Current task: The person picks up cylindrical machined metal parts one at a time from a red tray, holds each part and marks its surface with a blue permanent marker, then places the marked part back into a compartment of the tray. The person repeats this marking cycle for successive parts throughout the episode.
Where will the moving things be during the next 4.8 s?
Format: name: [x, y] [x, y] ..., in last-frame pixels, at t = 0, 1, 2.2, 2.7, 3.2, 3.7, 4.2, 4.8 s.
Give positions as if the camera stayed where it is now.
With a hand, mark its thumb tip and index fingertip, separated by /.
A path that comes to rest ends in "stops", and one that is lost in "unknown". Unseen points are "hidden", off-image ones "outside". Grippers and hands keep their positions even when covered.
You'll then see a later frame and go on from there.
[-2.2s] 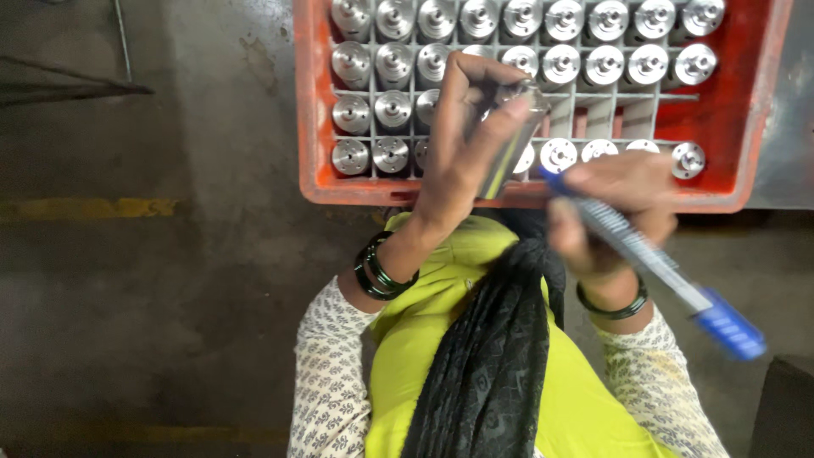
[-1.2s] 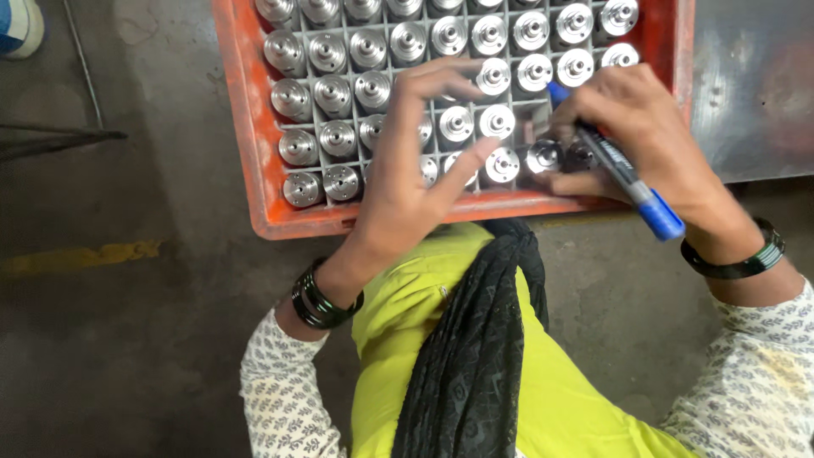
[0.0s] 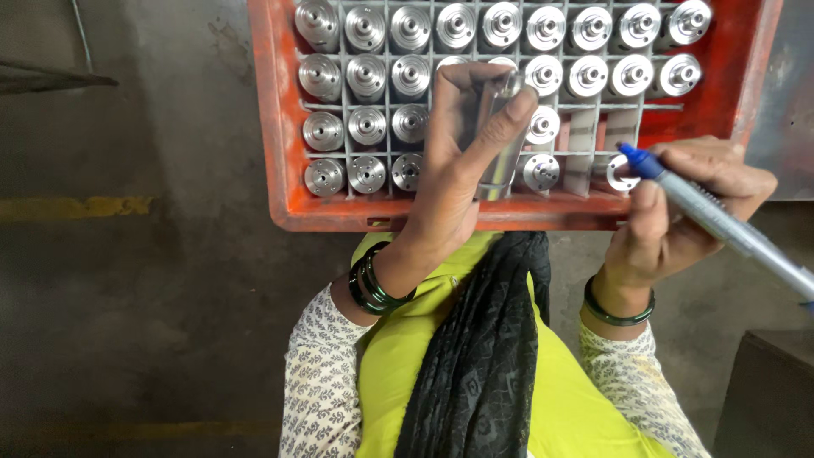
blue permanent marker: [725, 226] [633, 301] [635, 192] [746, 262] [676, 285] [606, 329] [665, 303] outside
machined metal cylinder: [501, 137] [513, 155] [591, 124] stops
machined metal cylinder: [622, 172] [622, 172] [577, 170] [589, 158] [526, 160] [541, 172] [531, 164] [626, 149]
left hand: [513, 119]/[498, 81] [481, 102]/[515, 96] [581, 152]/[572, 103] [574, 109]/[617, 132] [517, 103]/[546, 97] [559, 115]/[574, 115] [513, 93]/[552, 113] [609, 183]/[620, 149]
right hand: [637, 177]/[678, 167] [531, 217]/[551, 199] [600, 202]/[605, 165] [669, 208]/[713, 213] [600, 220]/[640, 203] [551, 230]/[576, 228] [566, 205]/[593, 193] [786, 173]/outside

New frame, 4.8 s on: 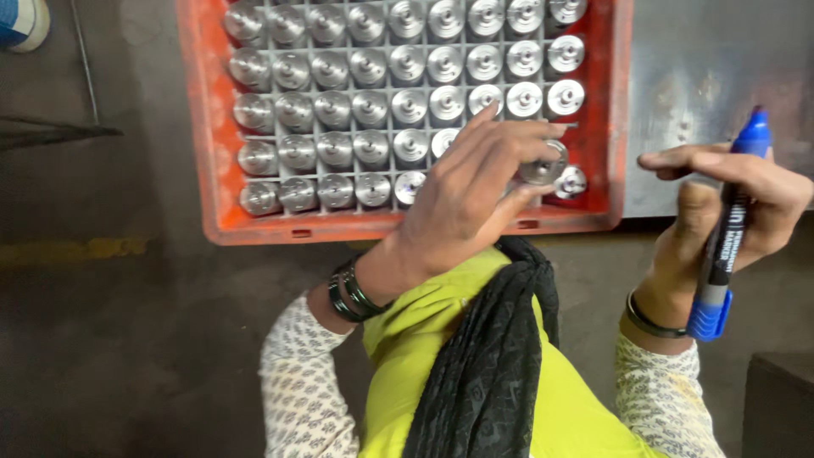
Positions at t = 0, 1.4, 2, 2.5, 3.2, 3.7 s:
blue permanent marker: [730, 226] [612, 191] [687, 205] [651, 227] [645, 273] [642, 254]
machined metal cylinder: [541, 163] [529, 141] stops
machined metal cylinder: [568, 182] [561, 180] [597, 176] [488, 141] [483, 165] [480, 160]
left hand: [534, 195]/[532, 163] [626, 278]/[657, 241] [492, 104]/[497, 32] [434, 99]/[501, 96] [473, 112]/[495, 105] [490, 113]/[495, 115]
right hand: [678, 175]/[718, 160] [569, 186]/[574, 150] [584, 216]/[638, 157] [632, 176]/[661, 142] [544, 212]/[577, 197] [553, 203]/[594, 186]

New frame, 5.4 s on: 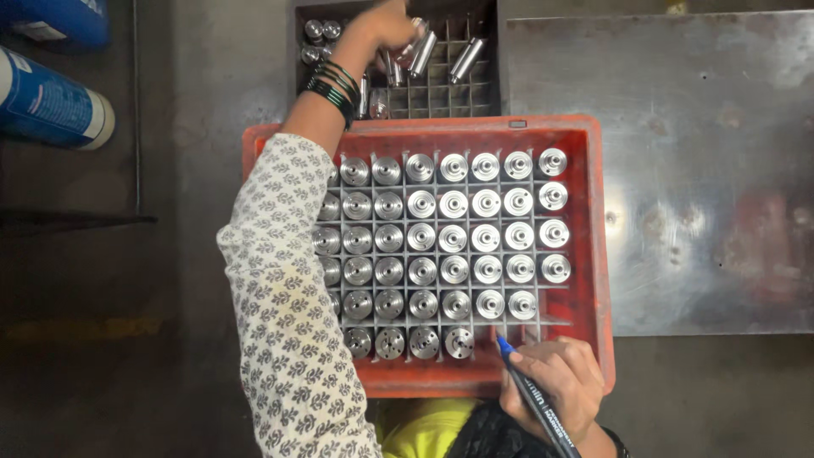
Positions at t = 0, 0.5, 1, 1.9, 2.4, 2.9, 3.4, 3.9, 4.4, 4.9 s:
blue permanent marker: [539, 405] [605, 444] [624, 430] [650, 401] [612, 453] outside outside [678, 390] [694, 453] [688, 453]
machined metal cylinder: [459, 341] [459, 341] [465, 334] [463, 315] [461, 331] [469, 339] [464, 327] [486, 296] [579, 303] [555, 303]
left hand: [431, 40]/[421, 25] [462, 282]/[485, 259] [462, 331]/[486, 317] [456, 290]/[471, 267] [464, 307]/[473, 290] [452, 299]/[479, 291] [431, 277]/[468, 281] [457, 272]/[483, 246] [586, 321]/[581, 281] [514, 329]/[527, 281]
right hand: [512, 364]/[525, 356] [533, 381]/[548, 360] [562, 376]/[596, 362] [565, 338]/[597, 329] [517, 363]/[552, 356] [497, 362]/[517, 357] [480, 415]/[510, 381] [608, 340]/[643, 332] [658, 409]/[686, 399] [642, 416]/[675, 401]

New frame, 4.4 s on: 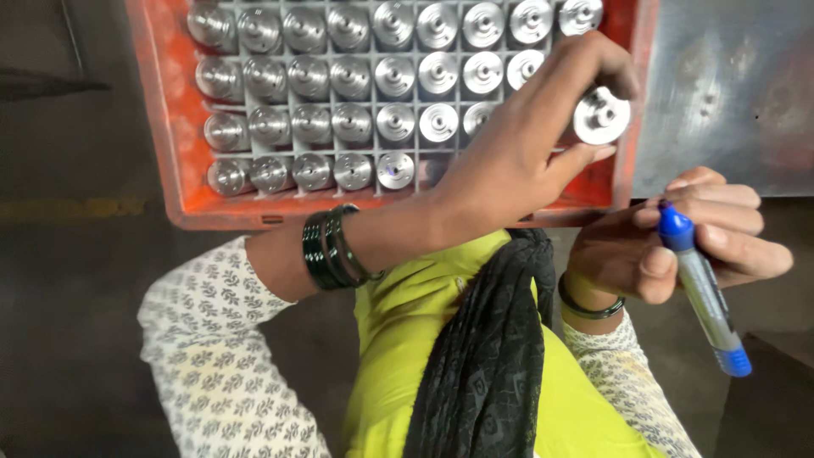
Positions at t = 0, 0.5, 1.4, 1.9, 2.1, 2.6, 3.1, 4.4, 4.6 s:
blue permanent marker: [703, 290] [699, 288] [699, 256] [591, 279] [589, 283] [560, 291] [665, 264] [754, 162] [757, 165]
machined metal cylinder: [599, 117] [568, 117] stops
machined metal cylinder: [396, 169] [393, 170] [387, 172] [452, 147] [451, 159] [453, 157] [458, 154] [566, 161] [566, 161]
left hand: [603, 145]/[609, 78] [509, 155]/[535, 73] [395, 118]/[443, 77] [446, 95]/[470, 89] [462, 121]/[476, 108] [448, 108]/[464, 97] [447, 107]/[466, 88] [382, 166]/[376, 93] [353, 162]/[382, 102]
right hand: [671, 245]/[708, 235] [653, 250]/[695, 236] [634, 195]/[677, 183] [510, 205]/[542, 191] [494, 204]/[526, 195] [483, 213]/[506, 201] [564, 192]/[613, 175] [718, 153]/[727, 132] [725, 153]/[727, 137]

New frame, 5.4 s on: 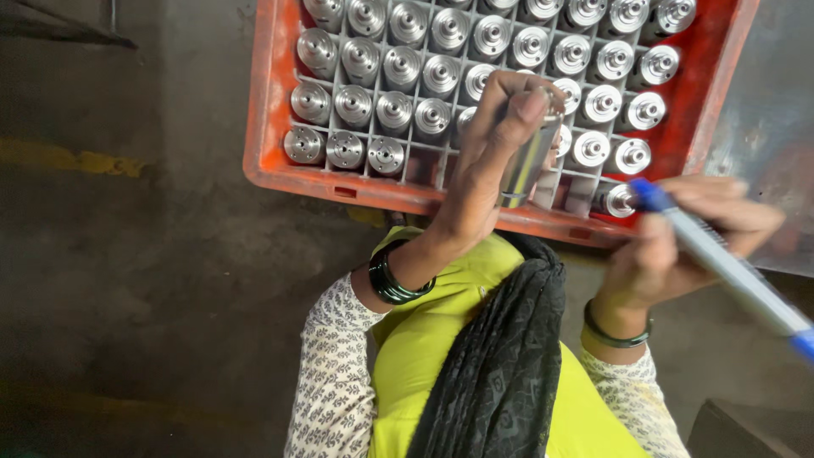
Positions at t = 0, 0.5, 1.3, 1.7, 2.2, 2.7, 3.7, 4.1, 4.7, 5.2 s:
blue permanent marker: [728, 267] [624, 310] [710, 309] [777, 247] [778, 247] [776, 249] [739, 182] [752, 199] [742, 240] [724, 254]
machined metal cylinder: [530, 150] [535, 166] [552, 171] [601, 176] [574, 185] [595, 208] [580, 188] stops
machined metal cylinder: [385, 155] [385, 155] [385, 155] [385, 155] [385, 155] [385, 155] [402, 117] [414, 90] [515, 139] [518, 149]
left hand: [524, 107]/[539, 101] [532, 113]/[557, 111] [572, 153]/[557, 125] [588, 142]/[600, 111] [568, 132]/[593, 132] [581, 228]/[618, 202] [385, 147]/[403, 89] [460, 133]/[418, 16] [499, 86]/[538, 84] [515, 100]/[530, 92]
right hand: [644, 206]/[687, 201] [543, 223]/[577, 215] [619, 231]/[659, 215] [720, 203]/[736, 196] [724, 204]/[738, 194] [720, 216]/[732, 199] [749, 205]/[732, 201] [745, 210]/[737, 189] [683, 196]/[726, 194] [653, 202]/[702, 205]

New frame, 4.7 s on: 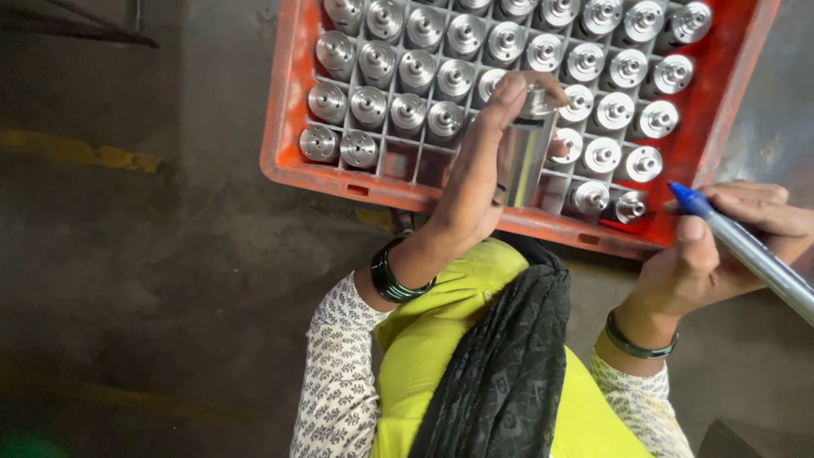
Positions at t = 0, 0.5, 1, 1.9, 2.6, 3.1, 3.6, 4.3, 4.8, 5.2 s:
blue permanent marker: [753, 257] [734, 271] [659, 304] [604, 309] [757, 259] [750, 236] [762, 256] [749, 278] [648, 312] [642, 316]
machined metal cylinder: [524, 146] [527, 157] [530, 164] [523, 167] [557, 194] stops
machined metal cylinder: [359, 149] [359, 149] [359, 149] [359, 149] [359, 149] [359, 149] [364, 138] [543, 151] [555, 177] [550, 179]
left hand: [510, 93]/[549, 92] [525, 107]/[541, 100] [543, 136]/[538, 116] [506, 110]/[529, 112] [578, 218]/[587, 166] [382, 164]/[350, 102] [365, 144]/[376, 81] [518, 91]/[561, 118] [557, 154]/[565, 142] [539, 126]/[560, 131]
right hand: [693, 210]/[737, 209] [662, 215]/[712, 220] [570, 222]/[598, 218] [535, 223]/[564, 220] [685, 211]/[715, 210] [689, 204]/[722, 201] [675, 207]/[707, 201] [660, 214]/[704, 208] [569, 220]/[594, 215] [557, 230]/[588, 225]

